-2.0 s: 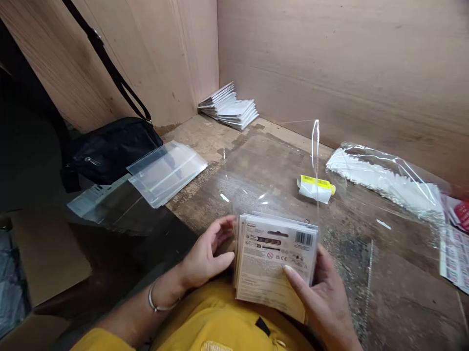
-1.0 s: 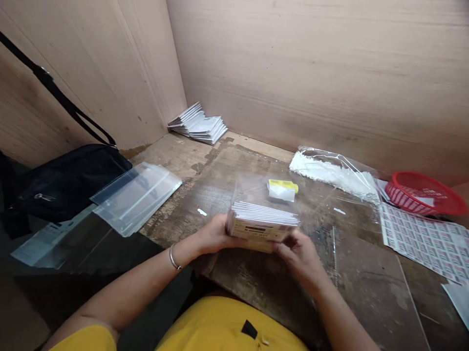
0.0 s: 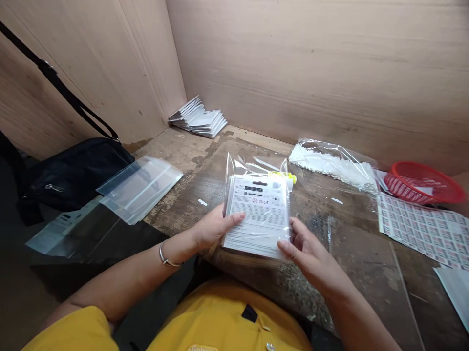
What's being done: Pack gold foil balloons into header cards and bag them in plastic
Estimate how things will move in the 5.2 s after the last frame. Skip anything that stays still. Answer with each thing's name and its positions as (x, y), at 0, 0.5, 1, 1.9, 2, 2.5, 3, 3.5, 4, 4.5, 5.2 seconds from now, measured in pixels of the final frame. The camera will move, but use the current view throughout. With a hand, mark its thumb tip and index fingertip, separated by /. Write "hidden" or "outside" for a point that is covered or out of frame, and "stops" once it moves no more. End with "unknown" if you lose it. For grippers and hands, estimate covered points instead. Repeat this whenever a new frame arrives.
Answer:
stack of printed header cards: (256, 215) (248, 213) (238, 211) (232, 204) (232, 204) (233, 206) (235, 201) (237, 202) stops
clear plastic bag: (256, 207) (248, 211) (240, 212) (234, 207) (234, 207) (235, 210) (236, 206) (236, 210) (236, 215) (239, 213) (240, 211)
left hand: (247, 223)/(250, 209) (231, 239)/(233, 220) (253, 290)/(257, 256) (251, 290)/(249, 250) (252, 290)/(248, 251) (262, 292)/(259, 250) (260, 283)/(257, 247) (257, 280)/(258, 247) (217, 199)/(218, 189) (242, 208)/(231, 187) (258, 294)/(257, 253)
right hand: (275, 239)/(270, 221) (263, 236)/(269, 221) (254, 232)/(250, 232) (244, 219)/(240, 214) (244, 219)/(239, 211) (245, 227)/(237, 221) (264, 234)/(255, 226) (253, 228)/(244, 212) (263, 211)/(266, 191) (248, 213)/(259, 194) (248, 228)/(241, 214)

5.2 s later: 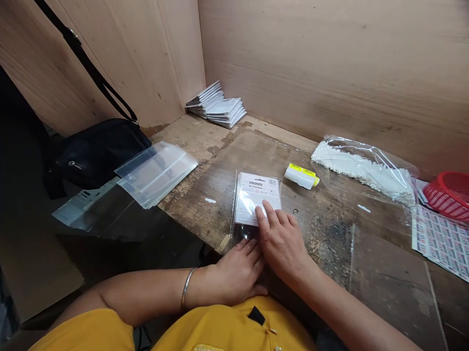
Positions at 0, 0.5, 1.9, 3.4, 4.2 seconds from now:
left hand: (269, 295)/(270, 253) (271, 295)/(272, 248) (284, 288)/(275, 242) (235, 245)/(245, 245) (227, 252)/(241, 246)
right hand: (264, 227)/(257, 211) (262, 217)/(260, 221) (280, 220)/(274, 205) (269, 247)/(262, 238) (244, 260)/(239, 256)

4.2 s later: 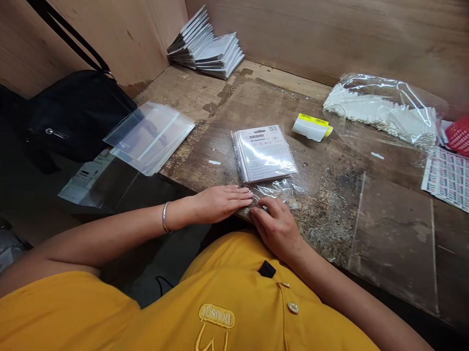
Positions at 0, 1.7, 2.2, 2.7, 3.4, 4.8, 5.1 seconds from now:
stack of printed header cards: (264, 154) (264, 154) (264, 154) (264, 154) (273, 163) (265, 161) (263, 159)
left hand: (237, 208)/(251, 202) (251, 197)/(252, 197) (252, 201)/(257, 202) (252, 194)/(258, 196) (253, 195)/(260, 191) (239, 160)/(240, 154) (232, 158)/(232, 156)
right hand: (255, 213)/(250, 210) (331, 248)/(328, 255) unknown

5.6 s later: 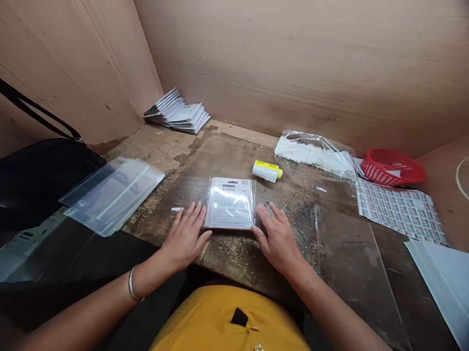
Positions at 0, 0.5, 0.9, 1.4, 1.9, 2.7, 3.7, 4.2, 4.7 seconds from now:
stack of printed header cards: (230, 204) (219, 203) (244, 219) (248, 224) stops
clear plastic bag: (230, 204) (219, 203) (246, 219) (249, 223) stops
yellow barcode sticker: hidden hidden hidden hidden hidden (268, 175) (307, 204) (258, 229) (249, 229)
right hand: (252, 227)/(251, 209) (294, 183)/(295, 180) (270, 166)/(277, 164) (268, 181)/(266, 177) (275, 177)/(276, 175) (263, 175)/(260, 174) (308, 210)/(308, 207) (260, 222)/(267, 229) (249, 226)/(258, 233)

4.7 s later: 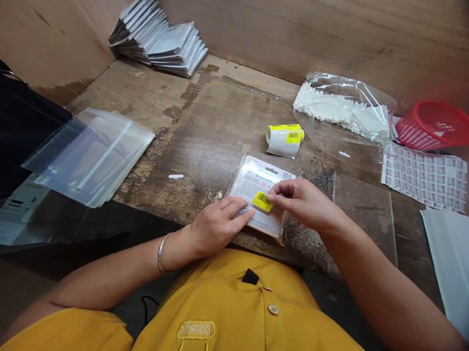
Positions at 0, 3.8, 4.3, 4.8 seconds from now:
stack of printed header cards: (260, 197) outside outside hidden
clear plastic bag: (260, 198) outside outside hidden
left hand: (243, 218)/(252, 212) outside outside outside

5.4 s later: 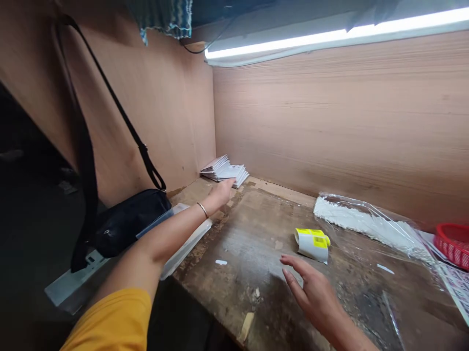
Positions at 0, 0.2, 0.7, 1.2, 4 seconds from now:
header card with gold balloon picture: hidden hidden (235, 171) (236, 175) (300, 289)
left hand: (231, 191)/(237, 183) (236, 181)/(238, 171) (230, 171)/(236, 162) (231, 176)/(237, 173) (285, 308)/(279, 275)
right hand: (285, 270)/(279, 264) (280, 239)/(274, 229) (241, 190)/(238, 177) (236, 189)/(236, 182) unknown

